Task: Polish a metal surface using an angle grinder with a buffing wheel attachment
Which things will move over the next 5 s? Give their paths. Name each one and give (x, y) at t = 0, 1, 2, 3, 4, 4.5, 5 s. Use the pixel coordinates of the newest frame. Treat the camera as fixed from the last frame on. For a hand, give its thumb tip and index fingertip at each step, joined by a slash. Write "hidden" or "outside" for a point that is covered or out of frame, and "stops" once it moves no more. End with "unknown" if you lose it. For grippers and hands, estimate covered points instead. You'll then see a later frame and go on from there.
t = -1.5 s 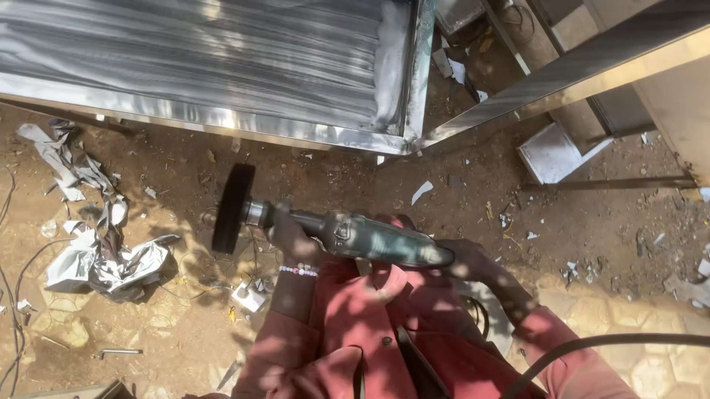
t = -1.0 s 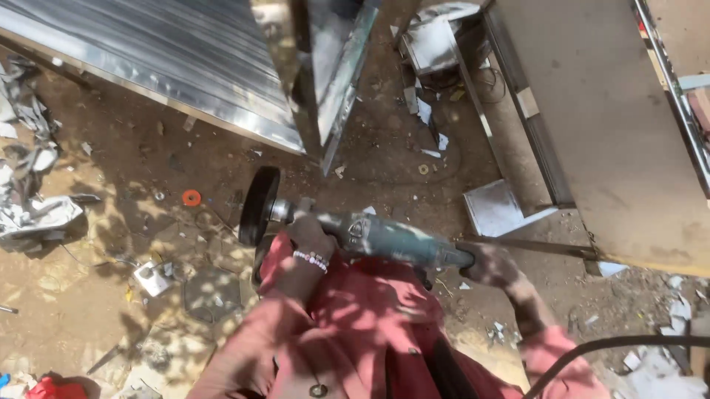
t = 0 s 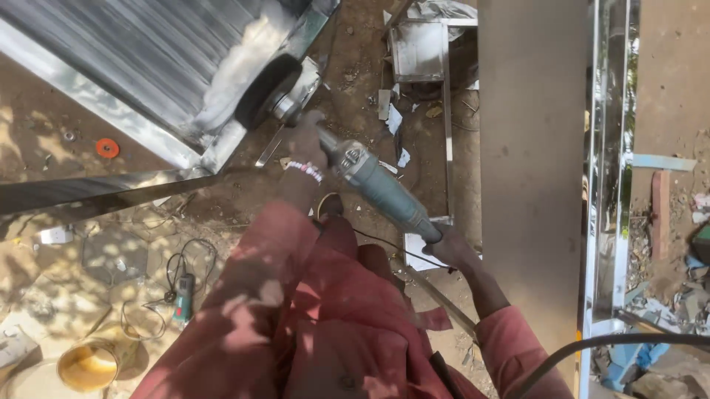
teal angle grinder with black buffing wheel: (351, 163) (373, 115) (336, 158) (327, 163) (298, 237) (283, 269) (302, 275)
left hand: (339, 115)/(315, 128) (348, 58)/(332, 67) (294, 129)/(284, 141) (276, 140)/(266, 154) (229, 235)/(231, 240) (186, 312)/(180, 314) (228, 296)/(231, 286)
right hand: (420, 251)/(425, 228) (457, 186)/(456, 184) (434, 189)/(420, 169) (423, 180)/(418, 169) (303, 214)/(265, 151) outside (75, 275)/(0, 183)

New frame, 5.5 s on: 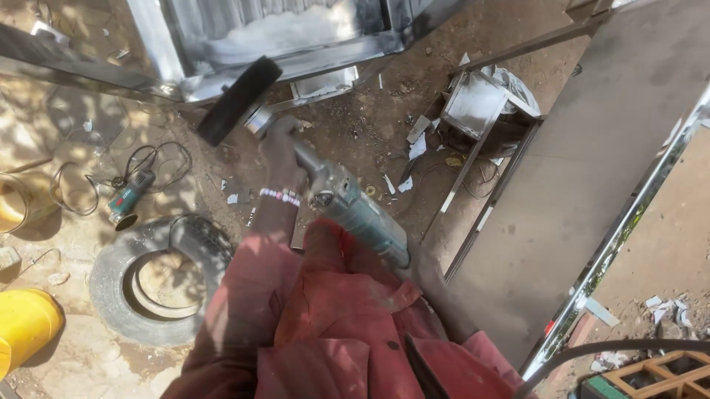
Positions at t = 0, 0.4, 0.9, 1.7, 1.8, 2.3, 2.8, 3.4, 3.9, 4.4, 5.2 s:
teal angle grinder with black buffing wheel: (333, 191) (408, 159) (437, 139) (456, 90) (469, 89) (481, 87) (475, 81) (463, 89) (461, 108) (418, 127) (387, 127)
left hand: (300, 123)/(292, 132) (409, 97)/(403, 94) (424, 72)/(408, 74) (425, 32)/(418, 39) (431, 35)/(426, 41) (454, 36)/(454, 47) (452, 36)/(443, 46) (454, 38)/(433, 49) (448, 59)/(425, 68) (409, 78)/(390, 83) (373, 74)/(361, 75)
right hand: (385, 272)/(397, 250) (429, 257)/(434, 251) (491, 238)/(500, 227) (567, 186)/(583, 172) (594, 169)/(610, 162) (620, 152)/(636, 149) (595, 170)/(605, 166) (551, 195)/(564, 184) (549, 210)/(564, 197) (502, 234)/(506, 222) (451, 246)/(453, 234)

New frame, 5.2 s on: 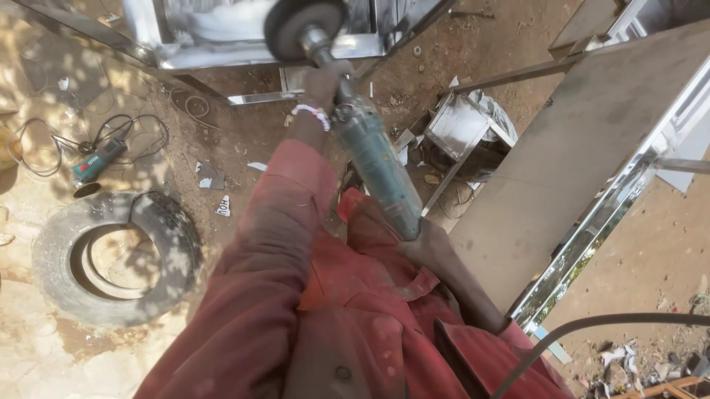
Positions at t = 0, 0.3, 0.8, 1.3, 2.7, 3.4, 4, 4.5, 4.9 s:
teal angle grinder with black buffing wheel: (357, 124) (362, 134) (240, 147) (352, 142) (331, 138) (267, 148) (274, 155) (328, 155) (254, 161)
left hand: (352, 72)/(342, 72) (364, 83)/(358, 82) (240, 88)/(229, 84) (356, 92)/(352, 89) (338, 83)/(323, 80) (240, 96)/(222, 95) (248, 103)/(234, 102) (317, 95)/(307, 95) (232, 100)/(218, 99)
right hand: (402, 248)/(407, 238) (376, 262)/(382, 257) (292, 270)/(300, 265) (356, 270)/(364, 266) (355, 255)/(364, 248) (329, 221)/(329, 215) (331, 225)/(331, 216) (342, 243)/(351, 240) (313, 246)/(317, 239)

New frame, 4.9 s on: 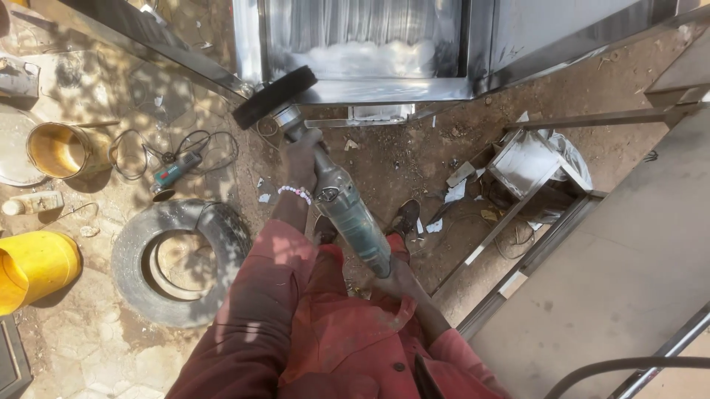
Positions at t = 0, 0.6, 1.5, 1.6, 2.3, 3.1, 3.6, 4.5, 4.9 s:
teal angle grinder with black buffing wheel: (333, 191) (391, 200) (418, 199) (402, 194) (379, 188) (403, 188) (337, 192) (256, 176) (264, 178)
left hand: (326, 135)/(312, 132) (395, 141)/(385, 139) (418, 140)/(410, 138) (400, 137)/(392, 135) (372, 132)/(366, 127) (399, 132)/(390, 127) (354, 141)/(351, 133) (277, 117)/(276, 118) (285, 125)/(284, 122)
right hand: (376, 279)/(380, 272) (400, 293)/(414, 283) (414, 294)/(424, 287) (409, 290)/(419, 286) (395, 286)/(404, 286) (406, 300)/(422, 290) (309, 338)/(308, 309) (220, 325)/(229, 327) (234, 329)/(241, 330)

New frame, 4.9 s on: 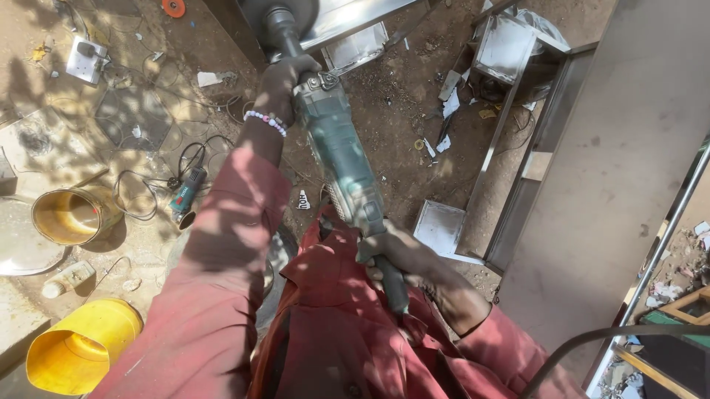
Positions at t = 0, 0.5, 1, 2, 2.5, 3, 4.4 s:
teal angle grinder with black buffing wheel: (326, 120) (335, 121) (357, 129) (454, 55) (465, 58) (499, 57) (476, 90)
small green polishing compound block: hidden hidden hidden (514, 174) (522, 174) (535, 171) hidden
left hand: (318, 67)/(311, 69) (327, 72)/(321, 72) (347, 84)/(339, 83) (424, 8)/(412, 10) (441, 6)/(433, 11) (480, 3)/outside (467, 30)/(453, 29)
right hand: (364, 254)/(369, 254) (380, 248)/(370, 226) (398, 258)/(399, 251) (515, 178)/(520, 173) (523, 175)/(528, 167) (535, 171)/(540, 166) (510, 196)/(512, 189)

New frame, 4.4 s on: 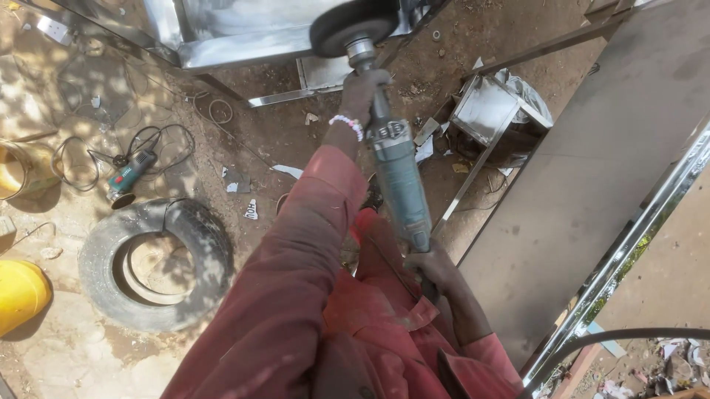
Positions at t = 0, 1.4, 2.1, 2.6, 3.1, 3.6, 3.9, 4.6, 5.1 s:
teal angle grinder with black buffing wheel: (392, 146) (338, 133) (449, 93) (482, 72) (445, 105) (398, 133) (407, 131) (268, 190) (237, 191)
small green polishing compound block: hidden hidden hidden hidden hidden hidden hidden (357, 173) (225, 133)
left hand: (393, 83)/(384, 79) (332, 64)/(319, 66) (444, 31)/(440, 32) (466, 14)/(460, 23) (449, 39)/(441, 46) (407, 63)/(388, 70) (411, 66)/(395, 63) (223, 115)/(216, 128) (173, 95)/(186, 107)
right hand: (405, 265)/(409, 258) (381, 246)/(389, 234) (486, 226)/(492, 221) (566, 190)/(575, 182) (474, 229)/(480, 222) (433, 253)/(446, 248) (424, 255)/(438, 247) (330, 177)/(333, 162) (213, 134)/(214, 117)

